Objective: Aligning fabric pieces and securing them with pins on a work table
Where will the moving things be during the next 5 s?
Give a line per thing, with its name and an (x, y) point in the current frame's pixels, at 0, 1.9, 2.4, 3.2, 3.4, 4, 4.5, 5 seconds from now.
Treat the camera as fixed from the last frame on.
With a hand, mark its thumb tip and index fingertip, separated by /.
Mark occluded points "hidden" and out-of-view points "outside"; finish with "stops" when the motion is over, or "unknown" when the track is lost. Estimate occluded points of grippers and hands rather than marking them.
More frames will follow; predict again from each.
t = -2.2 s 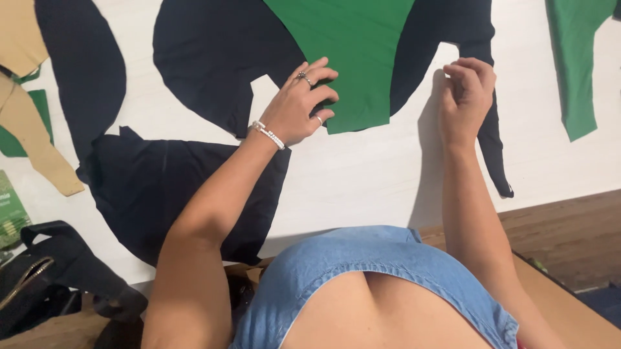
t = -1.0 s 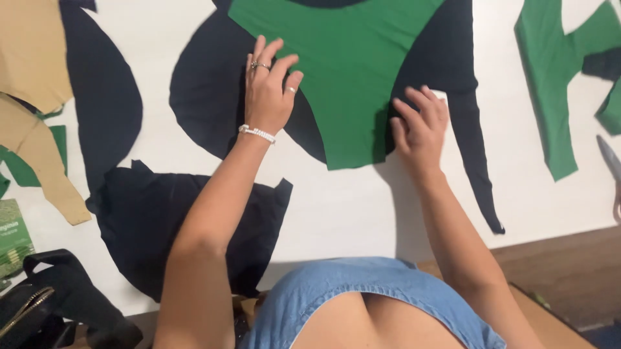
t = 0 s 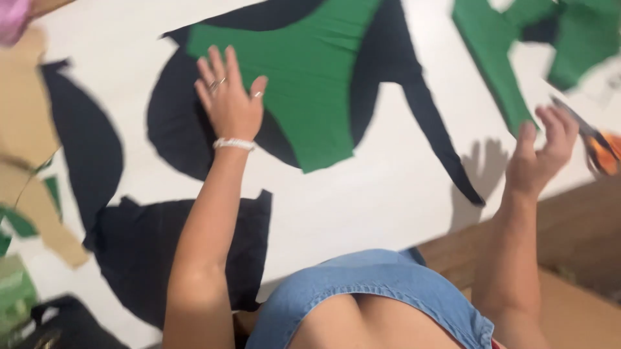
green bikini-shaped fabric piece: (309, 82) (309, 82) (309, 82) (309, 82) (309, 82) (293, 67) stops
white-headed sewing pin: hidden hidden hidden (230, 25) (202, 31) (202, 38) hidden hidden
left hand: (262, 79)/(227, 49) (185, 201)/(167, 191) (214, 210)/(201, 201) (175, 52)/(165, 39) (191, 27)/(183, 15) (186, 27)/(193, 30) (193, 32)/(195, 31) (185, 27)/(190, 32)
right hand: (529, 123)/(536, 106) outside outside (233, 20)/(236, 23) (202, 31)/(210, 28) (201, 34)/(209, 34) (198, 37)/(208, 35) (191, 40)/(205, 37)

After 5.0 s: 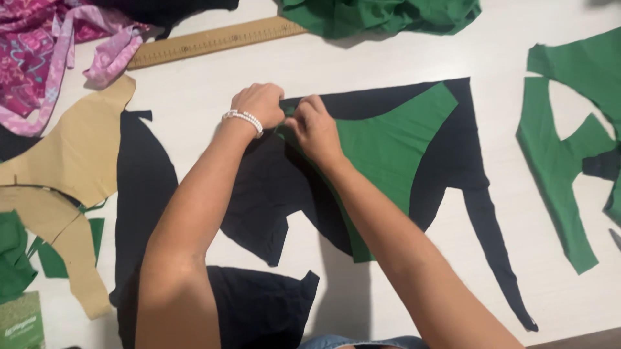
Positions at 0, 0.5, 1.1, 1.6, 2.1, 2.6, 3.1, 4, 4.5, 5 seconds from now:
green bikini-shaped fabric piece: (374, 160) (374, 161) (372, 160) (375, 159) (371, 156) (385, 178) stops
left hand: (280, 107)/(281, 110) (284, 123)/(284, 118) (276, 114)/(280, 110) (278, 111)/(284, 106) (277, 111)/(272, 111) (288, 135)/(286, 115) (309, 146)/(292, 114) (252, 267)/(241, 258) (240, 340)/(226, 324) (307, 232)/(307, 219)
right hand: (283, 120)/(297, 119) (282, 123)/(296, 121) (291, 126)/(297, 122) (291, 121)/(297, 118) (288, 121)/(296, 117) (301, 117)/(293, 109) (537, 258)/(544, 251) outside outside outside

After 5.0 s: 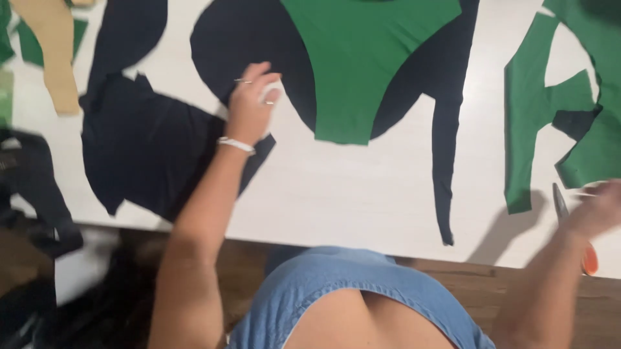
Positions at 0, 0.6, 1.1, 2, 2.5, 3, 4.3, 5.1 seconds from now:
green bikini-shaped fabric piece: (354, 48) (354, 48) (354, 48) (354, 48) (354, 48) (354, 48) (364, 70) (365, 67)
white-headed sewing pin: (585, 195) (465, 197) (470, 102) (460, 6) (457, 10) (466, 7) (461, 5) (455, 9)
left hand: (275, 91)/(278, 78) (344, 38)/outside (435, 61)/(447, 20) (444, 53)/(463, 22) (446, 52)/(462, 26) (447, 51)/(464, 26) (447, 31)/(438, 24) (442, 35)/(446, 16)
right hand: (604, 186)/(602, 195) (466, 201)/(466, 204) (482, 95)/(486, 94) (468, 11)/(468, 10) (463, 16)/(467, 14) (473, 8)/(474, 5) (471, 16)/(465, 12) (469, 12)/(475, 0)

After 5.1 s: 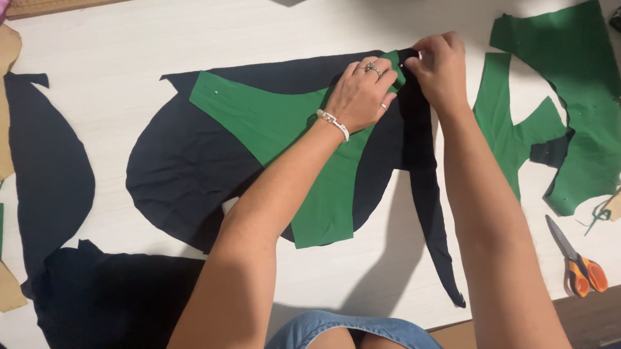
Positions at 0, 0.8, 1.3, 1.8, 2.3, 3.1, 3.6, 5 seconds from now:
green bikini-shaped fabric piece: (322, 167) (322, 163) (322, 163) (322, 163) (322, 163) (322, 163) (322, 163) (303, 140)
white-headed sewing pin: hidden hidden hidden hidden hidden hidden (449, 173) (304, 104)
left hand: (392, 96)/(391, 80) (396, 101)/(404, 68) (397, 103)/(405, 70) (397, 108)/(409, 64) (356, 179)/(347, 151) (205, 329)/(199, 311) (228, 186)/(233, 170) (292, 95)/(310, 98)
right hand: (413, 61)/(415, 48) (414, 67)/(406, 60) (444, 75)/(449, 51) outside outside outside (478, 167)/(477, 156) (305, 111)/(312, 115)

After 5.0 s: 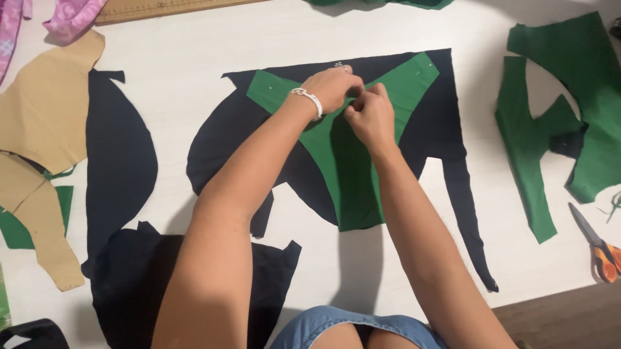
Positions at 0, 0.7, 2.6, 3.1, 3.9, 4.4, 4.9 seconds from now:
green bikini-shaped fabric piece: (349, 136) (347, 139) (361, 141) stops
white-headed sewing pin: hidden hidden hidden hidden (426, 168) (376, 199) (373, 200)
left hand: (342, 95)/(358, 97) (341, 98)/(354, 92) (342, 269)/(333, 252) (353, 280)/(349, 267) (399, 209)/(379, 181) (397, 246)/(380, 221) (401, 248)/(380, 221)
right hand: (352, 110)/(358, 114) (351, 107)/(358, 113) outside unknown

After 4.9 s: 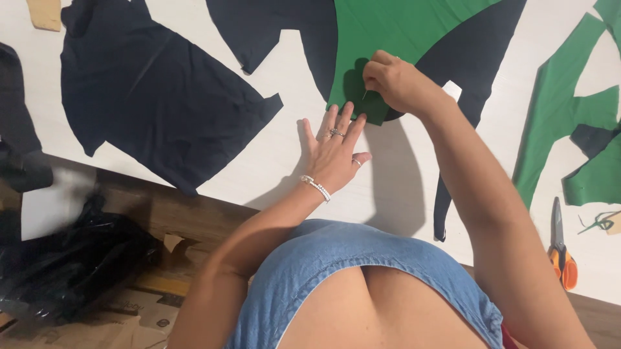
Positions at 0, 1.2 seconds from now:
green bikini-shaped fabric piece: (383, 24) (395, 18)
left hand: (368, 156)/(362, 117) (368, 126)/(369, 82)
right hand: (372, 79)/(372, 85) (354, 102)/(362, 80)

